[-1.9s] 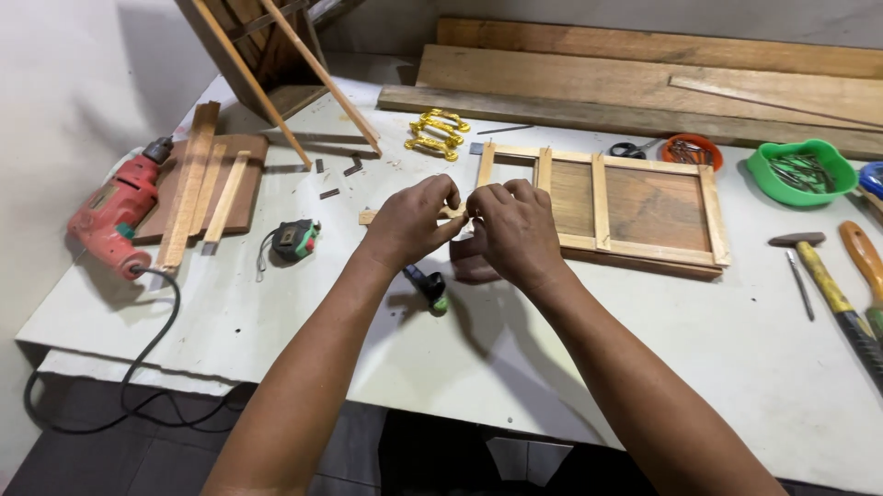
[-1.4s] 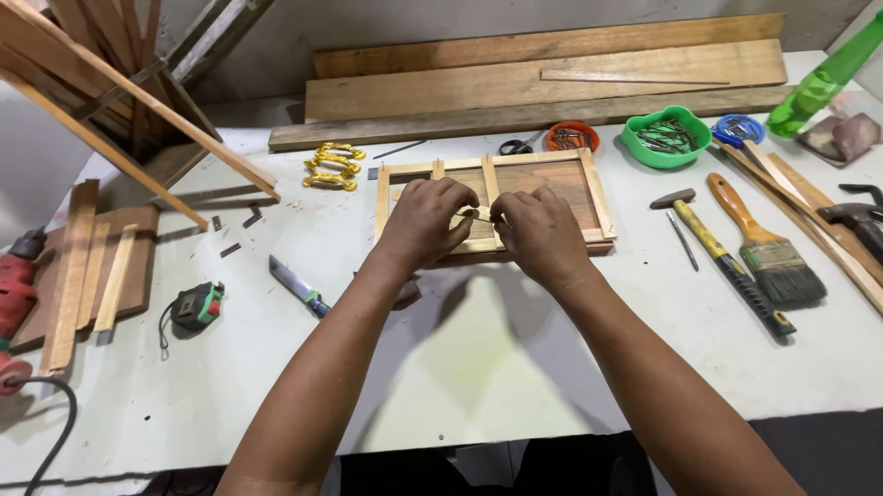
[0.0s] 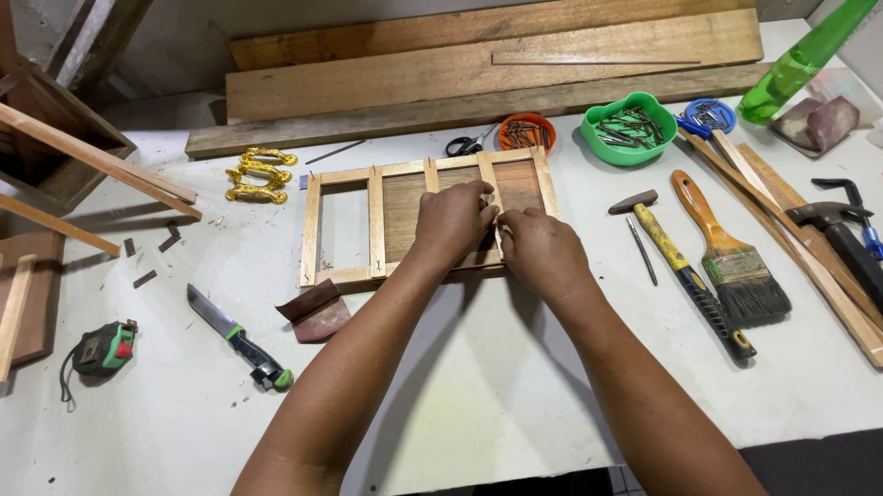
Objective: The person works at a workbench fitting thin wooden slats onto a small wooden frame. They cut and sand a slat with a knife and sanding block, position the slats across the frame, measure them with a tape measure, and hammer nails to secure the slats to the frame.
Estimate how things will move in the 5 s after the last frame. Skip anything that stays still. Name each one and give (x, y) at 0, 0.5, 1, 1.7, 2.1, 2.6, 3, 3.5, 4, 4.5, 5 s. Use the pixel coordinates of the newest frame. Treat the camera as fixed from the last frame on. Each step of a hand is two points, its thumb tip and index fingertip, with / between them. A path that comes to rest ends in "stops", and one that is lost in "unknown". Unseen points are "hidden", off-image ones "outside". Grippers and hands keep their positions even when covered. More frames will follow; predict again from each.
green and black tape measure: (105, 349) (105, 349) (105, 349) (105, 349) (105, 349) (90, 342) (102, 324) (297, 263) (418, 246) (417, 257) (413, 261)
left hand: (495, 211)/(487, 194) (499, 262)/(489, 250) (490, 264)/(480, 240) (235, 312)/(217, 289) (112, 353)/(82, 329) (107, 358)/(75, 322) (118, 337)/(96, 298) (300, 278)/(296, 252) (419, 248)/(407, 249) (413, 258)/(402, 267) (416, 259)/(402, 266)
right hand: (505, 231)/(506, 227) (508, 260)/(510, 246) (497, 256)/(497, 236) (244, 298)/(237, 278) (122, 339)/(112, 318) (112, 345)/(114, 329) (121, 320)/(116, 307) (316, 266)/(321, 252) (477, 248)/(488, 241) (503, 251)/(507, 244) (504, 251)/(508, 246)

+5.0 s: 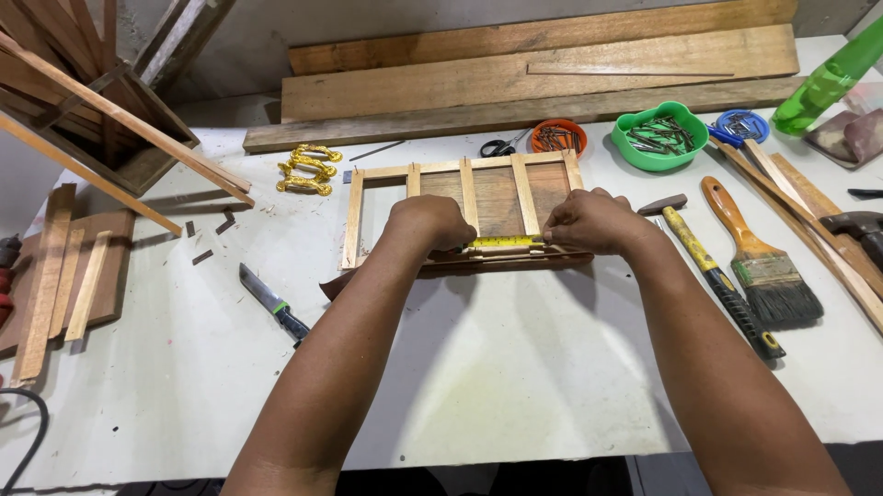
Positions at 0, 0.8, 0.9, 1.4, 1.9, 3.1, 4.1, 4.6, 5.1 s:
green and black tape measure: (459, 241) (461, 218) (461, 205) (461, 158) (460, 157) hidden (181, 336) stops
left hand: (465, 237)/(450, 245) (464, 217)/(446, 220) (462, 201)/(446, 202) (464, 152)/(445, 157) (468, 153)/(448, 161) (211, 299)/(211, 296) (456, 236)/(456, 213) (524, 250)/(518, 233) (527, 248)/(520, 239)
right hand: (548, 236)/(550, 233) (550, 213)/(551, 212) (549, 199)/(550, 196) (536, 154)/(539, 148) (532, 149)/(535, 148) (228, 304)/(220, 286) (466, 233)/(456, 219) (534, 254)/(539, 236) (533, 249)/(538, 238)

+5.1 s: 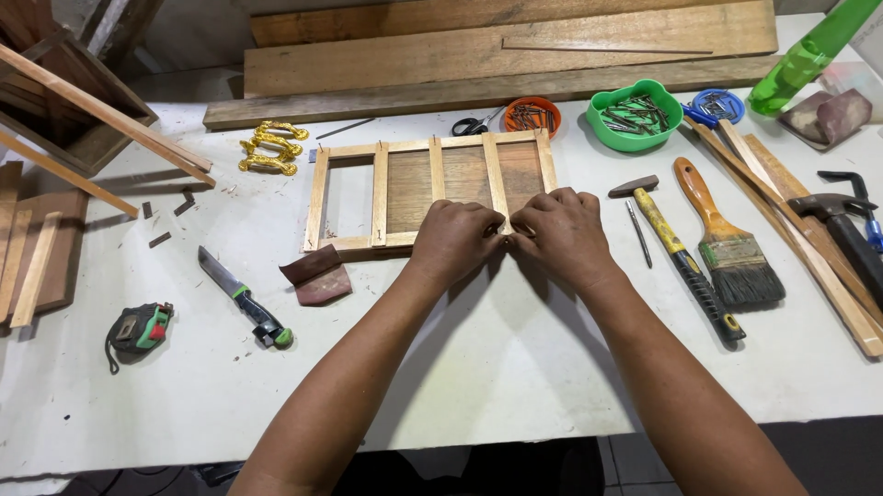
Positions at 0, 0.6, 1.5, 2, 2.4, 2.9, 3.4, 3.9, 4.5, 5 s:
short wooden slat: (495, 183) (495, 184) (497, 185) (497, 185) (486, 150) stops
left hand: (506, 237)/(499, 228) (505, 238)/(498, 230) (506, 243)/(498, 232) (505, 239)/(498, 229) (532, 235)/(522, 204) (626, 213)/(627, 194) (627, 105)/(619, 109) (601, 111)/(599, 116) stops
right hand: (512, 239)/(517, 226) (509, 240)/(517, 229) (510, 241)/(518, 229) (510, 240)/(517, 226) (534, 231)/(540, 209) (633, 211)/(643, 193) (658, 117)/(664, 110) (650, 115)/(643, 115) (645, 119)/(637, 119) (648, 121)/(642, 122)

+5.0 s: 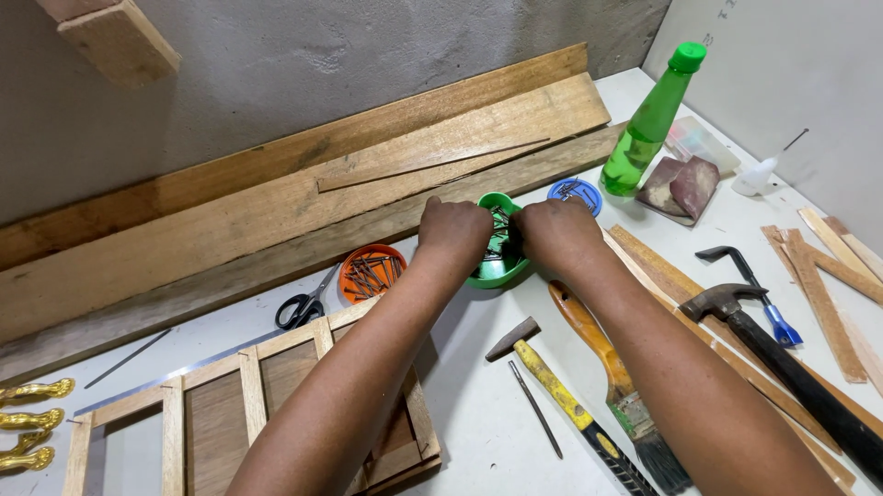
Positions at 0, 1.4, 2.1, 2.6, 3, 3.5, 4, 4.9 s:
short wooden slat: (324, 339) (324, 339) (324, 339) (324, 339) (324, 339) (324, 339) (349, 379) (345, 388)
small nail: hidden hidden hidden (574, 188) (513, 264) (386, 400) (359, 456) (354, 470)
left hand: (470, 236)/(472, 240) (559, 197)/(564, 199) (556, 188)/(559, 190) (563, 187)/(554, 184) (508, 265)/(500, 253) (391, 402)/(387, 384) (366, 466)/(362, 434) (374, 467)/(360, 448)
right hand: (528, 240)/(522, 239) (601, 211)/(595, 200) (602, 198)/(599, 196) (579, 192)/(577, 181) (523, 250)/(519, 249) (404, 371)/(404, 364) (378, 437)/(381, 419) (366, 463)/(367, 445)

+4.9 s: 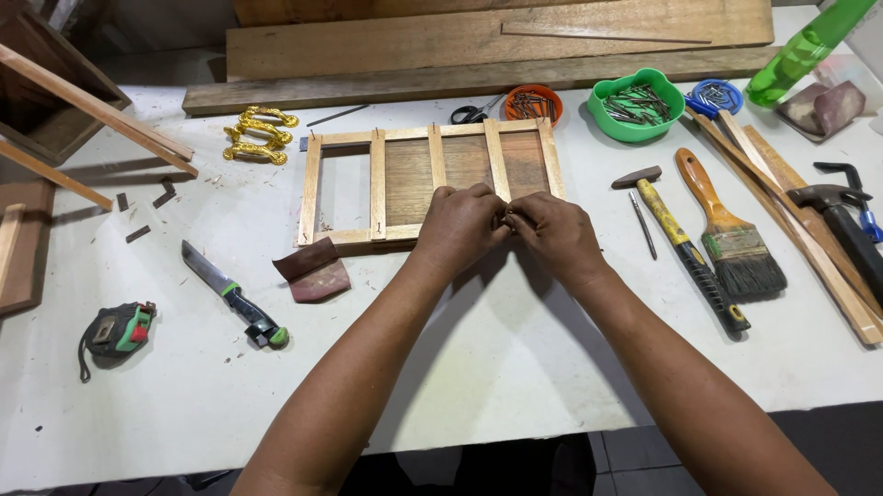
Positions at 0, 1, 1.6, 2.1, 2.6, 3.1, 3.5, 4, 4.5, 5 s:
small hammer with yellow and black handle: (682, 241) (682, 241) (662, 216) (640, 206) (565, 226) (558, 231) (557, 233) (583, 212) stops
left hand: (508, 231)/(498, 217) (643, 218)/(651, 194) (642, 188)/(652, 180) (615, 152)/(620, 141) (509, 235)/(500, 189) (512, 230)/(508, 216) stops
right hand: (509, 219)/(512, 209) (661, 203)/(668, 186) (666, 227)/(675, 206) (628, 200)/(631, 170) (551, 203)/(540, 186) (545, 206)/(535, 194) (544, 208)/(535, 196) (567, 186)/(556, 174) (565, 211)/(554, 181) (563, 209)/(548, 174)

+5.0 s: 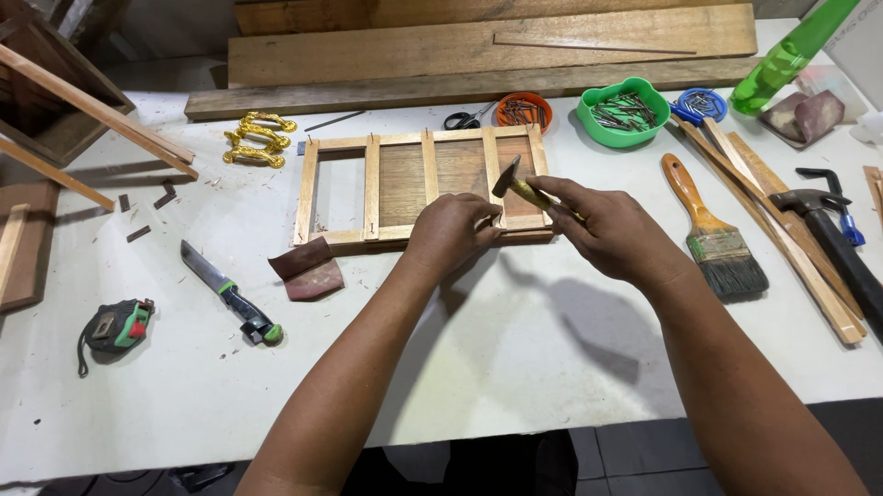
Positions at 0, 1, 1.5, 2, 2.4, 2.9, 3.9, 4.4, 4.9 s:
small hammer with yellow and black handle: (568, 216) (561, 226) (557, 227) (557, 229) (556, 231) (556, 228) (555, 221) (585, 224) (645, 261)
left hand: (500, 236)/(496, 216) (500, 236)/(491, 222) (501, 237)/(492, 222) (501, 237)/(491, 220) (501, 236)/(491, 222) (500, 236)/(490, 221) (500, 237)/(491, 220) (500, 215)/(500, 180) (610, 232)/(613, 191)
right hand: (547, 211)/(533, 178) (550, 228)/(529, 194) (548, 227)/(529, 199) (548, 231)/(526, 199) (545, 231)/(526, 199) (547, 233)/(524, 196) (543, 224)/(525, 190) (571, 213)/(575, 198) (626, 226)/(643, 212)

